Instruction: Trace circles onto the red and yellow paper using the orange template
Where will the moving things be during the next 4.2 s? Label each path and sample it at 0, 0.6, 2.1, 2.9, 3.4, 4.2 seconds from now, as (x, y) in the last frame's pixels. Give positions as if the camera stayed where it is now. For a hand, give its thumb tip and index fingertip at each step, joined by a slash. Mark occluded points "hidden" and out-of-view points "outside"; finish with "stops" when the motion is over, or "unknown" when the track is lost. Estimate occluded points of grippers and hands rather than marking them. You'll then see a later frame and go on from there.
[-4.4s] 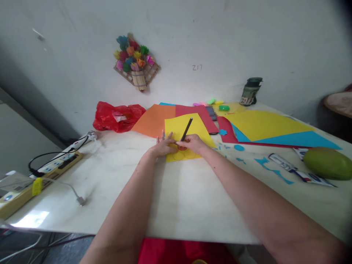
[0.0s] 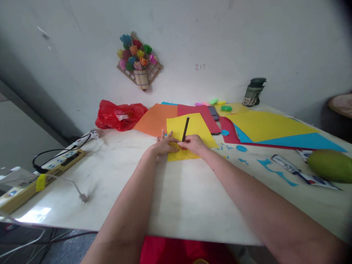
black pen: (185, 131) (185, 129) (202, 130) (205, 133) (203, 137) (203, 139)
orange circle template: (183, 148) (183, 148) (183, 142) (191, 141) (194, 145) (194, 145)
left hand: (179, 151)/(179, 144) (178, 152)/(179, 144) (182, 140)/(177, 141) (189, 149)/(184, 136) (187, 148)/(185, 137) (186, 149)/(190, 142)
right hand: (179, 144)/(182, 146) (180, 143)/(184, 146) (193, 130)/(190, 129) (195, 136)/(192, 133) (196, 139)/(193, 136) (196, 141)/(194, 138)

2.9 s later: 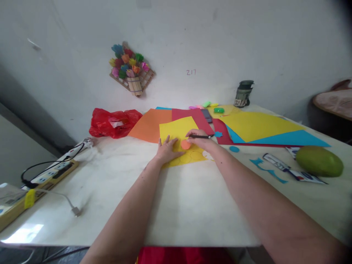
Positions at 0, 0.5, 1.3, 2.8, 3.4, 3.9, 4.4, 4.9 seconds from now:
black pen: (199, 136) (197, 140) (196, 142) (198, 134) (198, 129) (197, 131) (199, 130) (193, 132)
left hand: (184, 153)/(179, 140) (182, 152)/(180, 141) (181, 153)/(184, 146) (182, 153)/(187, 150) (179, 150)/(184, 145) stops
right hand: (189, 140)/(187, 137) (190, 143)/(188, 140) (190, 145)/(188, 142) (188, 138)/(186, 136) (187, 134)/(185, 138) (185, 137)/(184, 141) (186, 137)/(186, 140) (183, 141)/(184, 144)

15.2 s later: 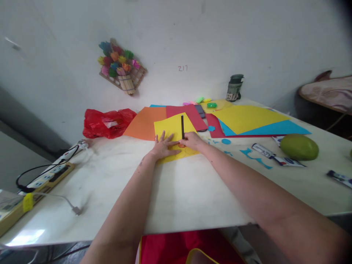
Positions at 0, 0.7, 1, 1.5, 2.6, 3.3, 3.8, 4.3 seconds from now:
black pen: (183, 128) (183, 128) (183, 128) (184, 127) (187, 126) (193, 123) (191, 126) (191, 126)
right hand: (180, 141)/(183, 143) (181, 141)/(183, 143) (181, 141)/(183, 143) (183, 140)/(184, 141) (184, 138)/(184, 139) (185, 133)/(186, 136) stops

